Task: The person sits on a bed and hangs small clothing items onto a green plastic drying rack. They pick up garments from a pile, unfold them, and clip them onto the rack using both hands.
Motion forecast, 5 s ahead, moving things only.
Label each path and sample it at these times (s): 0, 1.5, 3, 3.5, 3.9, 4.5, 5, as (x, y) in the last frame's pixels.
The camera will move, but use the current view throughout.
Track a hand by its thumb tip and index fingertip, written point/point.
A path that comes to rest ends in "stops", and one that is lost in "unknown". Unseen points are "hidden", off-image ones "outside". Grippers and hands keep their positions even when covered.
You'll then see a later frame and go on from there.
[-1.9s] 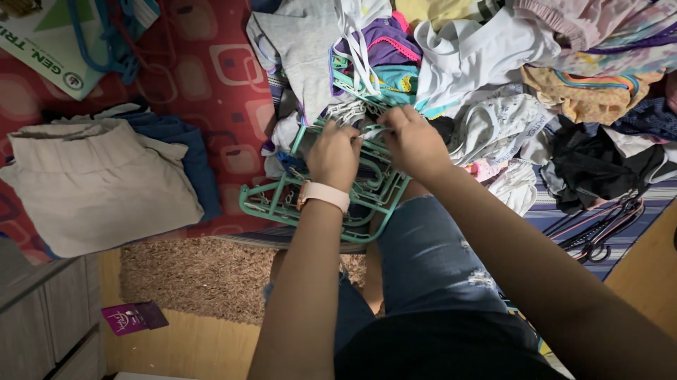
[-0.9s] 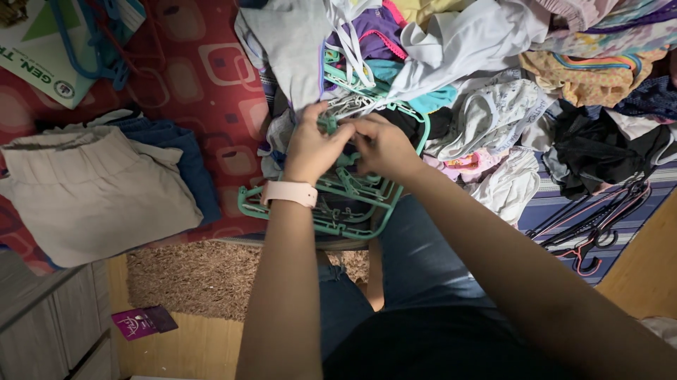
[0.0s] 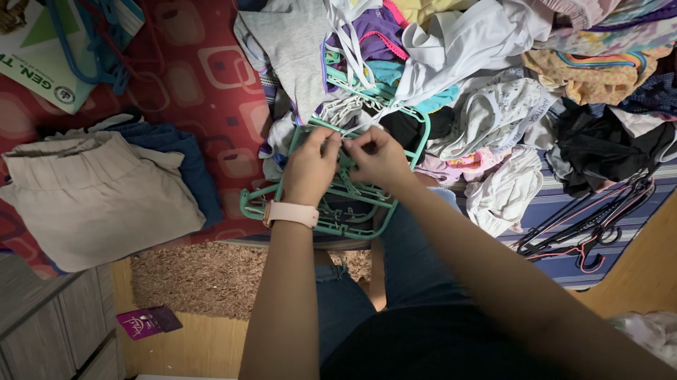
plain white camisole: (463, 47) (466, 49) (464, 47) (461, 51) (464, 52) (513, 17) outside
left hand: (337, 136)/(333, 137) (341, 137)/(341, 134) (347, 142)/(341, 138) (349, 140)/(350, 135) (348, 139)/(346, 134) (348, 123)/(345, 120) (315, 113)/(302, 98)
right hand: (346, 148)/(357, 149) (348, 152)/(351, 151) (346, 154)/(353, 153) (352, 150)/(359, 153) (358, 146)/(364, 149) (533, 4)/outside (479, 38)/outside

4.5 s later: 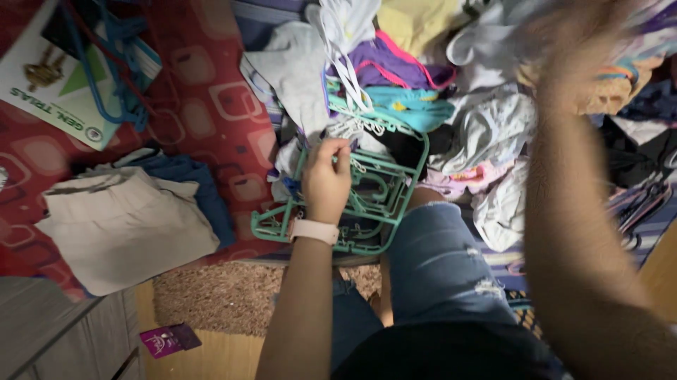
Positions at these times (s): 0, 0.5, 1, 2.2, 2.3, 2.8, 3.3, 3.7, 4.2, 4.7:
green plastic clip drying rack: (358, 188) (350, 184) (331, 192) (330, 198) (330, 198) (323, 192) (329, 188) (341, 179) stops
plain white camisole: (502, 37) (504, 21) stops
gray garment with purple trim: (288, 79) (291, 72) (272, 78) (275, 90) (275, 90) (291, 80) hidden hidden hidden hidden
left hand: (346, 149)/(342, 145) (314, 139)/(301, 126) (288, 135)/(270, 132) (295, 158)/(291, 158) (294, 158)/(291, 158) (289, 160)/(280, 151) (309, 139)/(311, 127) (344, 134)/(345, 117) (353, 118)/(347, 114) (343, 123)/(340, 120)
right hand: (521, 25)/(558, 11) (469, 59)/(483, 15) (335, 146)/(325, 121) (308, 159)/(318, 137) (308, 159)/(319, 137) (351, 111)/(353, 108) outside (367, 132)/(366, 110) (366, 121)/(361, 107) (354, 124)/(352, 116)

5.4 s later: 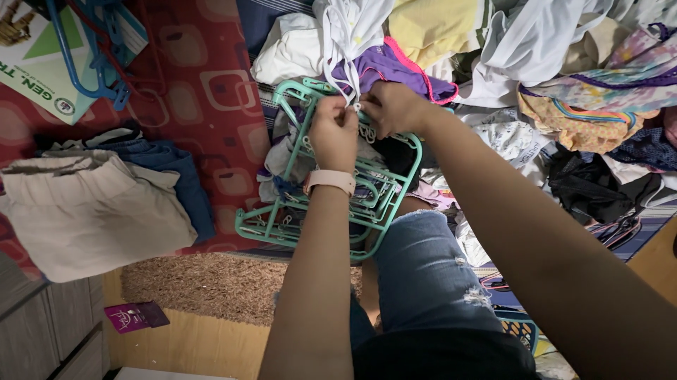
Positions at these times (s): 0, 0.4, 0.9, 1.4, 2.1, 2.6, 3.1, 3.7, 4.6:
small white strappy crop top: (351, 23) (350, 23) (349, 24) (387, 14) (391, 34) (391, 35) (391, 35) (390, 38) (386, 47)
left hand: (351, 107)/(344, 103) (359, 111)/(347, 102) (357, 117)/(347, 108) (333, 117)/(326, 105) (334, 108)/(331, 105) (330, 103)/(327, 100) (332, 104)/(328, 99) (341, 108)/(334, 102) (331, 110)/(323, 105)
right hand: (363, 114)/(369, 108) (363, 114)/(367, 110) (366, 120)/(367, 120) (468, 38)/(469, 7) (350, 106)/(347, 95) (342, 105)/(344, 94) (348, 109)/(356, 101) (344, 123)/(348, 116) (335, 123)/(341, 119)

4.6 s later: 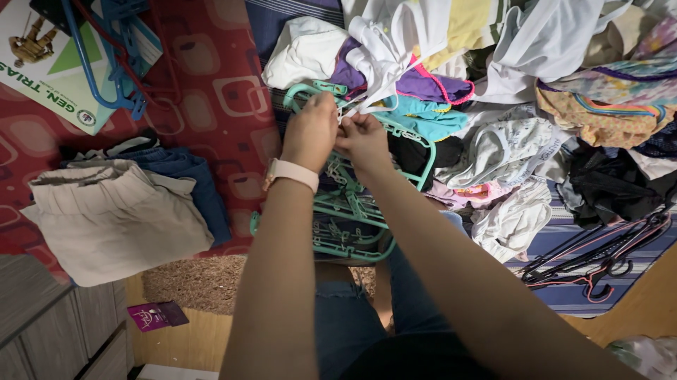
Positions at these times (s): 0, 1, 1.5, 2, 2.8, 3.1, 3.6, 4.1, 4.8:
green plastic clip drying rack: (351, 179) (348, 179) (353, 179) (359, 185) (384, 216) (387, 221) (388, 227) (383, 222) (381, 219)
small white strappy crop top: (394, 44) (395, 44) (396, 36) (402, 35) (364, 88) (365, 92) (373, 83) (381, 84) (364, 95)
left hand: (335, 111)/(328, 107) (343, 98)/(329, 93) (337, 107)/(335, 109) (353, 109)/(348, 108) (354, 172)/(350, 168) (358, 177)/(354, 178) (344, 178)/(338, 176) (345, 170)/(343, 169) (343, 169)/(340, 165)
right hand: (341, 124)/(347, 120) (345, 127)/(344, 105) (346, 120)/(348, 113) (358, 116)/(362, 116) (363, 179)/(360, 175) (361, 178)/(359, 175) (350, 182)/(349, 178) (350, 178)/(354, 180) (350, 171)/(361, 170)

